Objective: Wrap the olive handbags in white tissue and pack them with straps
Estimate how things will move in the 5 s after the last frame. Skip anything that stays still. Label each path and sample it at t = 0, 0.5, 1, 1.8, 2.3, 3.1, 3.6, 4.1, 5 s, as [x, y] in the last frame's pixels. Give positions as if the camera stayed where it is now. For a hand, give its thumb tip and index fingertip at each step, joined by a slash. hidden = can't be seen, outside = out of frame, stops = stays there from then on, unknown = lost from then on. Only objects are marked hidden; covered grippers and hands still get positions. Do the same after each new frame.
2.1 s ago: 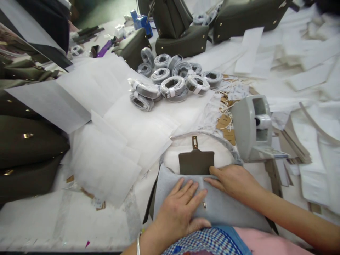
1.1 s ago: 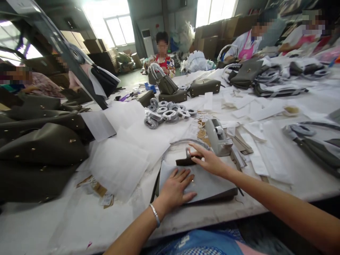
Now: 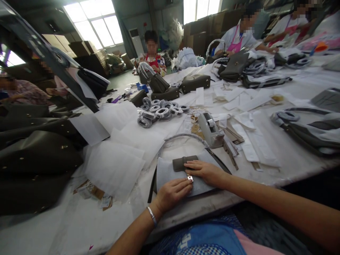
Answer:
rectangular white foam pad: [200, 97] [200, 97] [200, 97] [200, 97] [199, 95] [182, 167] [186, 177] stops
right hand: [196, 175]/[184, 173] [190, 178]/[189, 179] [198, 188]/[191, 173] [209, 108]/[206, 108] [197, 101]/[204, 98] [206, 163]/[194, 161] [207, 178]/[194, 179] [206, 182]/[195, 181] [280, 249]/[279, 242]

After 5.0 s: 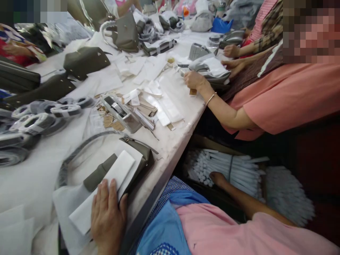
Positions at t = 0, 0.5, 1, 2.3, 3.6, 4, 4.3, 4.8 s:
olive handbag with clasp flap: [106, 183] [106, 183] [106, 183] [106, 183] [97, 188] [88, 190] stops
translucent white wrapping sheet: [88, 202] [88, 202] [88, 202] [88, 202] [73, 216] [61, 220] [61, 221] [62, 218]
rectangular white foam pad: [104, 191] [104, 191] [104, 191] [104, 191] [90, 204] [72, 212] stops
long white tissue strip: hidden hidden [198, 158] hidden [136, 171] [113, 179] hidden hidden
left hand: [125, 194]/[113, 182] [125, 194]/[113, 181] [123, 197]/[114, 182] [111, 202]/[112, 183] [108, 201]/[113, 184] [111, 198]/[92, 194] [106, 199]/[91, 194] [108, 199]/[95, 191]
right hand: [204, 171]/[203, 167] [204, 165]/[204, 164] [197, 152]/[193, 146] [135, 180]/[115, 187] [129, 182]/[127, 163] [99, 197]/[104, 171] [151, 134]/[145, 134] [159, 114]/[159, 117]

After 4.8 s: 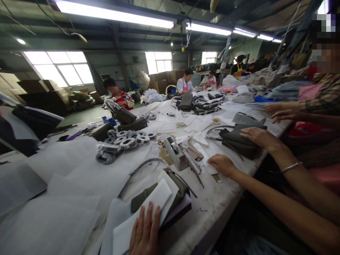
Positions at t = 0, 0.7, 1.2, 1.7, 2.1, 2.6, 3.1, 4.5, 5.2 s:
olive handbag with clasp flap: [151, 204] [147, 207] [142, 207] [145, 209] [151, 210] [147, 209] stops
translucent white wrapping sheet: [135, 220] [129, 224] [123, 223] [130, 226] [144, 225] [142, 221] stops
rectangular white foam pad: [143, 216] [138, 220] [128, 218] [139, 218] [152, 218] [149, 216] stops
long white tissue strip: hidden hidden [180, 177] [175, 179] [172, 180] [169, 182] [166, 178] [168, 192] [167, 192]
left hand: [155, 227]/[158, 210] [156, 227]/[152, 209] [148, 225]/[138, 209] [155, 227]/[154, 210] [169, 228]/[171, 211] [173, 234]/[173, 215] [168, 225]/[169, 207] [177, 210]/[169, 195] [177, 208]/[171, 195]
right hand: [208, 161]/[207, 164] [215, 193]/[215, 185] [180, 187]/[177, 174] unknown

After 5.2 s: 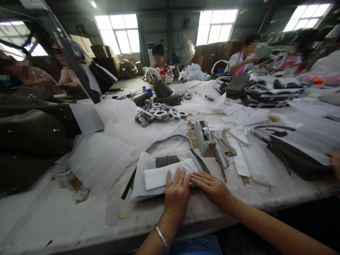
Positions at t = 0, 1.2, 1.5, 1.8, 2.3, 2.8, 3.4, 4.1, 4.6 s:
long white tissue strip: [187, 168] [190, 168] [190, 169] [190, 168] [190, 169] [206, 193] [199, 188] [202, 216] [194, 177]
left hand: [193, 184]/[191, 172] [191, 187]/[195, 175] [190, 186]/[195, 175] [190, 186]/[195, 175] [189, 186]/[194, 175] [190, 186]/[195, 175] [190, 186]/[194, 175] [190, 186]/[194, 175] [191, 188]/[194, 180]
right hand: [200, 186]/[190, 179] [215, 200]/[206, 188] [214, 203]/[203, 195] [211, 199]/[200, 193] [216, 202]/[204, 197] [212, 205]/[205, 198] [208, 201]/[200, 200] [216, 229]/[207, 231] [200, 177]/[197, 179]

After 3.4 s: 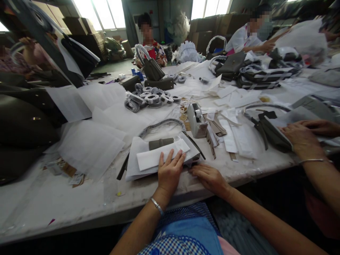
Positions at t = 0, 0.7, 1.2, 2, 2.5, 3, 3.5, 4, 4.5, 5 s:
long white tissue strip: [190, 165] [192, 187] [185, 155] [184, 151] stops
piece of clear tape: hidden hidden hidden hidden hidden [198, 112] [208, 134] [218, 130] [209, 147] [182, 149]
right hand: [198, 175]/[190, 175] [204, 195]/[195, 198] [190, 154]/[188, 156] [183, 147]/[178, 140] [201, 111]/[201, 114] [200, 108]/[199, 110] [209, 135]/[209, 140] [218, 129]/[219, 133] [211, 147]/[214, 147] [185, 151]/[188, 147]

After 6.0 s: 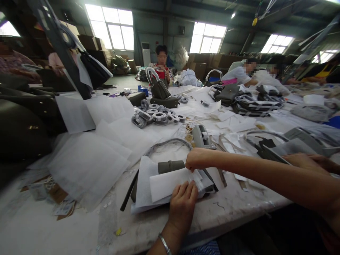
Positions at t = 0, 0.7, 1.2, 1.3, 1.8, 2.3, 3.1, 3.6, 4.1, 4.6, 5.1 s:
olive handbag with clasp flap: [172, 176] [172, 176] [172, 176] [172, 176] [172, 176] [172, 176] [172, 176] [172, 173] [167, 172] [165, 171] [164, 169]
translucent white wrapping sheet: [165, 185] [165, 185] [165, 185] [165, 185] [165, 185] [165, 185] [166, 182] [166, 177] [159, 173] [156, 170] [155, 167]
rectangular white foam pad: [175, 183] [175, 183] [175, 183] [175, 183] [175, 183] [175, 183] [175, 181] [176, 176] [168, 171] [163, 167] [162, 167]
long white tissue strip: [197, 178] [194, 177] [195, 177] [195, 177] [197, 177] [195, 180] [192, 180] [196, 174] [188, 161] [182, 153] [182, 153]
left hand: [194, 192]/[197, 186] [196, 192]/[198, 185] [195, 191]/[198, 185] [195, 191]/[198, 185] [197, 193]/[199, 185] [188, 190]/[198, 184] [179, 202]/[187, 190] [150, 198]/[162, 186] [151, 198]/[152, 185] [150, 194]/[150, 182] [150, 192]/[152, 183]
right hand: [193, 170]/[193, 171] [186, 166]/[185, 162] [184, 164]/[184, 162] [184, 163]/[184, 161] [184, 161]/[179, 158] [191, 181]/[179, 163] [197, 195]/[189, 178] [190, 207]/[189, 203] [172, 202]/[170, 184] [208, 185]/[202, 179] [244, 168]/[240, 169]

